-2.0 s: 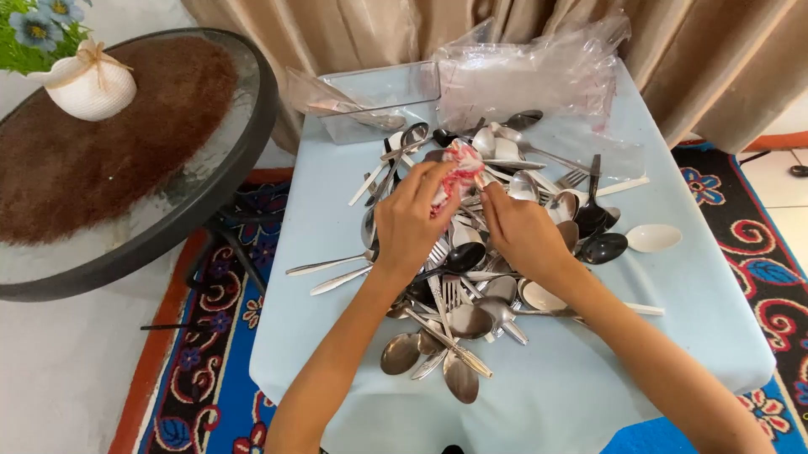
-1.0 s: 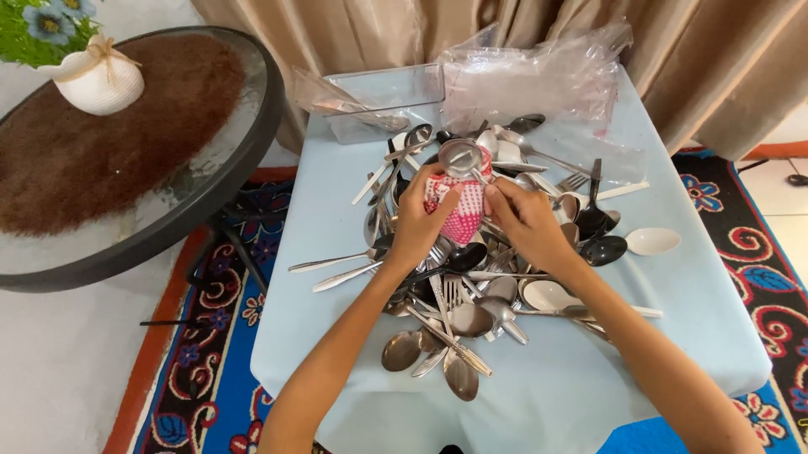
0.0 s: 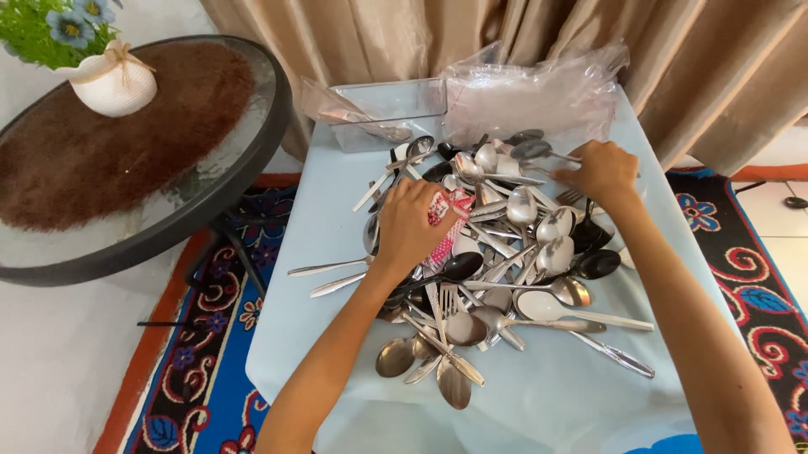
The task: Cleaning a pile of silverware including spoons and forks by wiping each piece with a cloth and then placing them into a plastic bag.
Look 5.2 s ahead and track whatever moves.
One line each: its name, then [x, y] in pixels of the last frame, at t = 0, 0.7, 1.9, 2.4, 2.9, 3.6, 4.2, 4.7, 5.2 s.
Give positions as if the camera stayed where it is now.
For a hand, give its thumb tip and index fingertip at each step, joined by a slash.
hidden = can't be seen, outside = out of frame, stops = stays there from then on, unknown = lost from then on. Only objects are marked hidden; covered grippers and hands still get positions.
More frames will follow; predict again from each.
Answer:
red and white checkered cloth: [447, 221] [440, 227] [451, 237] stops
metal spoon: [558, 155] [527, 175] [535, 187] [534, 178] [530, 181] [485, 127] [493, 148] [497, 156] [479, 176]
clear plastic bag: [587, 170] [472, 192] [452, 242] [364, 286] [439, 275] [467, 260] [470, 260] [474, 263] [453, 270]
left hand: [449, 211]/[444, 201] [414, 169]/[442, 166] [417, 191]/[432, 179] [350, 220]/[397, 182] [458, 204]/[459, 186] [442, 183]/[435, 170] [446, 190]/[440, 172] [450, 193]/[444, 180] [456, 198]/[454, 178]
right hand: [555, 174]/[571, 160] [533, 160]/[529, 148] [530, 170]/[528, 199] [519, 191]/[513, 195] [517, 194]/[526, 205] [522, 137]/[519, 106] [522, 140]/[520, 110] [527, 145]/[517, 115] [518, 172]/[488, 149]

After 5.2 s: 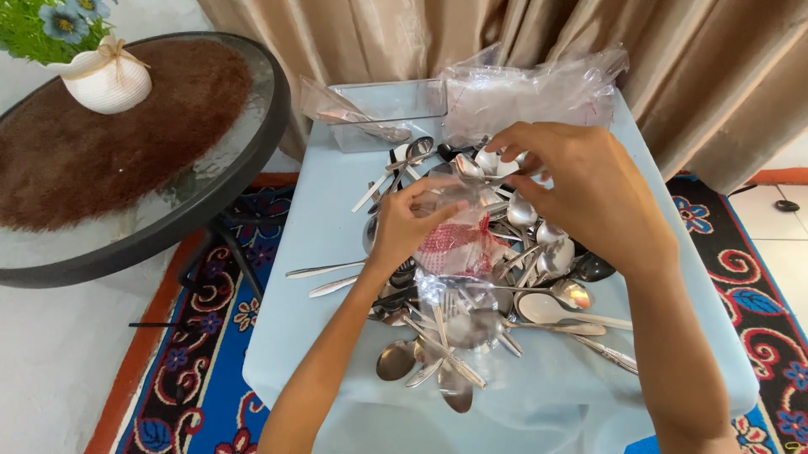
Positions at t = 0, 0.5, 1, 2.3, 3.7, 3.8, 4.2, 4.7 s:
red and white checkered cloth: [454, 243] [454, 243] [454, 243] [448, 236] [543, 159] [558, 151] [558, 158] [528, 200]
metal spoon: [486, 184] [476, 200] [453, 257] [366, 265] hidden hidden hidden hidden
clear plastic bag: [457, 277] [438, 287] [435, 283] [354, 242] [364, 259] stops
metal spoon: hidden hidden hidden hidden [465, 228] [465, 228] [463, 223] [482, 262]
left hand: [461, 205]/[457, 183] [458, 205]/[461, 186] [451, 193]/[451, 177] [380, 155]/[373, 147] [474, 224]/[463, 190] [467, 226]/[462, 191] [450, 217]/[455, 192] [456, 216]/[454, 204]
right hand: [526, 180]/[496, 157] [473, 154]/[473, 127] [501, 140]/[478, 121] [469, 269]/[465, 241] [577, 161]/[580, 178] [603, 157]/[602, 172] [604, 159]/[598, 171] [568, 166]/[568, 191]

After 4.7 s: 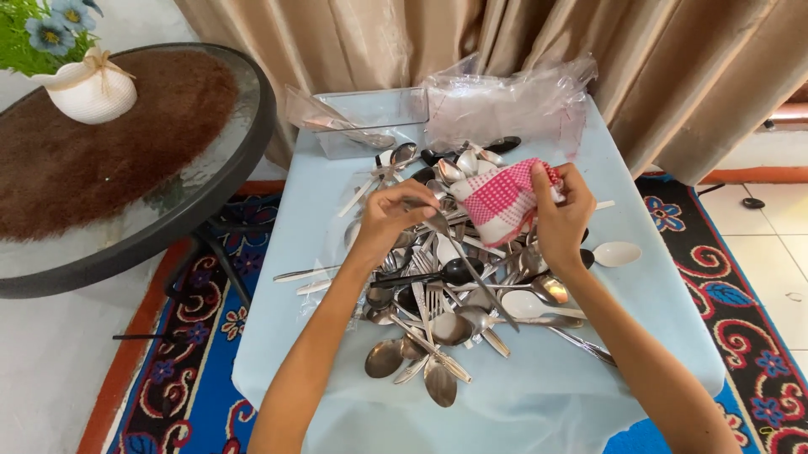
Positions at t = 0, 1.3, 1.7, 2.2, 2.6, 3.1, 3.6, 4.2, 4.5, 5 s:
red and white checkered cloth: [505, 198] [435, 174] [422, 160] [404, 153] [436, 166] [439, 173] [436, 180] [459, 200] [448, 192] [446, 199]
metal spoon: [462, 256] [470, 209] [484, 186] [474, 194] [469, 201] [462, 213] [461, 216] [486, 221] [486, 219] [472, 213]
left hand: [436, 213]/[435, 202] [440, 192]/[410, 149] [416, 188]/[349, 142] [398, 176]/[370, 155] [397, 184]/[406, 169] [399, 185]/[432, 167] [457, 214]/[435, 171] [453, 232]/[465, 188] [448, 212]/[471, 185] [427, 201]/[439, 193]
right hand: [540, 165]/[541, 188] [469, 216]/[471, 219] [491, 202]/[492, 204] [484, 209]/[480, 215] [477, 216]/[471, 222] [468, 225]/[463, 233] [467, 231]/[467, 236] [495, 216]/[499, 220] [496, 214]/[502, 222] [477, 221]/[483, 220]

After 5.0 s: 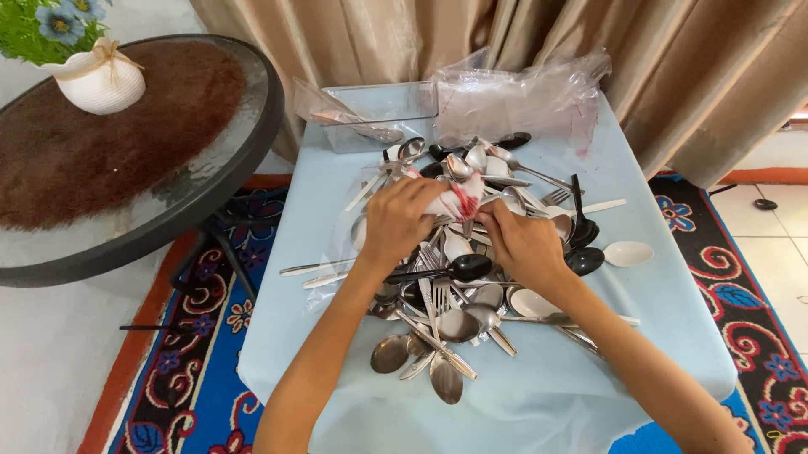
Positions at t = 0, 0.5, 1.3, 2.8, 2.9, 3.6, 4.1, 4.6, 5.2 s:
red and white checkered cloth: [452, 197] [447, 200] [413, 185] [425, 190] [439, 196] [439, 211] [416, 214] stops
metal spoon: [478, 212] [470, 203] [465, 210] [462, 207] [460, 207] [470, 223] [449, 236] [443, 238] [441, 237]
left hand: [433, 198]/[445, 191] [453, 198]/[422, 172] [428, 192]/[413, 169] [443, 183]/[403, 159] [452, 183]/[418, 160] [446, 189]/[424, 180] [421, 191]/[441, 182] [388, 158]/[453, 157] [379, 171]/[438, 178]
right hand: [484, 220]/[490, 219] [476, 224]/[472, 234] [478, 232]/[483, 234] [471, 223]/[476, 230] [468, 226]/[467, 237] [471, 236]/[476, 236] [459, 244]/[461, 258] stops

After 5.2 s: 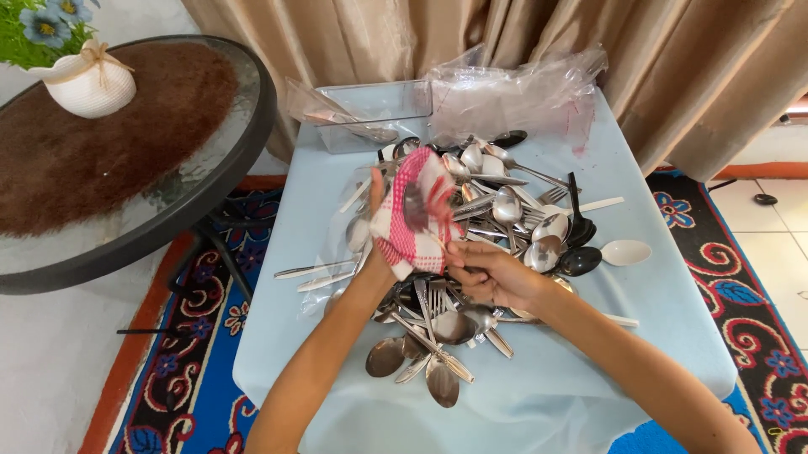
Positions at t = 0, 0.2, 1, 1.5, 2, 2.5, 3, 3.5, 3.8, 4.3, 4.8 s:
red and white checkered cloth: [415, 212] [409, 234] [452, 187] [453, 185] [425, 195] [448, 207] [453, 211] [452, 213] [452, 214] [465, 213] [423, 184]
metal spoon: [438, 238] [440, 263] [478, 218] [489, 185] [483, 185] [474, 210] [474, 214] [473, 210] [474, 212] [484, 211] [468, 194]
left hand: [375, 172]/[434, 178] [390, 176]/[424, 208] [478, 241]/[454, 152] [467, 216]/[467, 169] [439, 192]/[416, 149] [470, 217]/[459, 183] [453, 238]/[461, 182] [444, 219]/[431, 211] [457, 233]/[446, 196] [444, 224]/[465, 190] [425, 195]/[419, 165]
right hand: [453, 246]/[459, 264] [447, 265]/[457, 286] [480, 222]/[482, 234] [499, 201]/[503, 200] [504, 195]/[508, 199] [480, 221]/[477, 222] [486, 216]/[481, 219] [480, 210]/[480, 212] [480, 213]/[480, 215] [499, 211]/[487, 216] [484, 203]/[479, 202]

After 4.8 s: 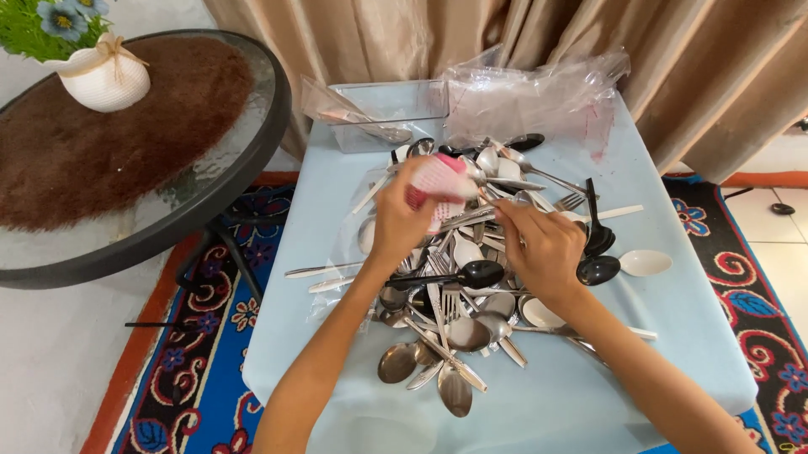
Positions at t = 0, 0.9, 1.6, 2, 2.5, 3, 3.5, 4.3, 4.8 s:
red and white checkered cloth: [439, 187] [447, 187] [437, 186] [463, 206] [443, 196] [449, 205] [431, 190] [466, 223] [449, 234]
metal spoon: [486, 198] [487, 196] [484, 198] [486, 218] [487, 212] [487, 222] [478, 203] [479, 190] [470, 227]
left hand: [440, 198]/[435, 166] [439, 195]/[444, 177] [431, 192]/[435, 171] [442, 202]/[461, 196] [448, 196]/[430, 165] [459, 197]/[439, 175] [437, 197]/[422, 167] [469, 207]/[454, 176] [441, 193]/[444, 184]
right hand: [502, 208]/[497, 207] [508, 210]/[501, 208] [517, 216]/[497, 211] [504, 221]/[487, 220] [500, 221]/[495, 217] [484, 226]/[479, 227] [496, 216]/[505, 223] [500, 218]/[498, 228] [515, 204]/[490, 239]

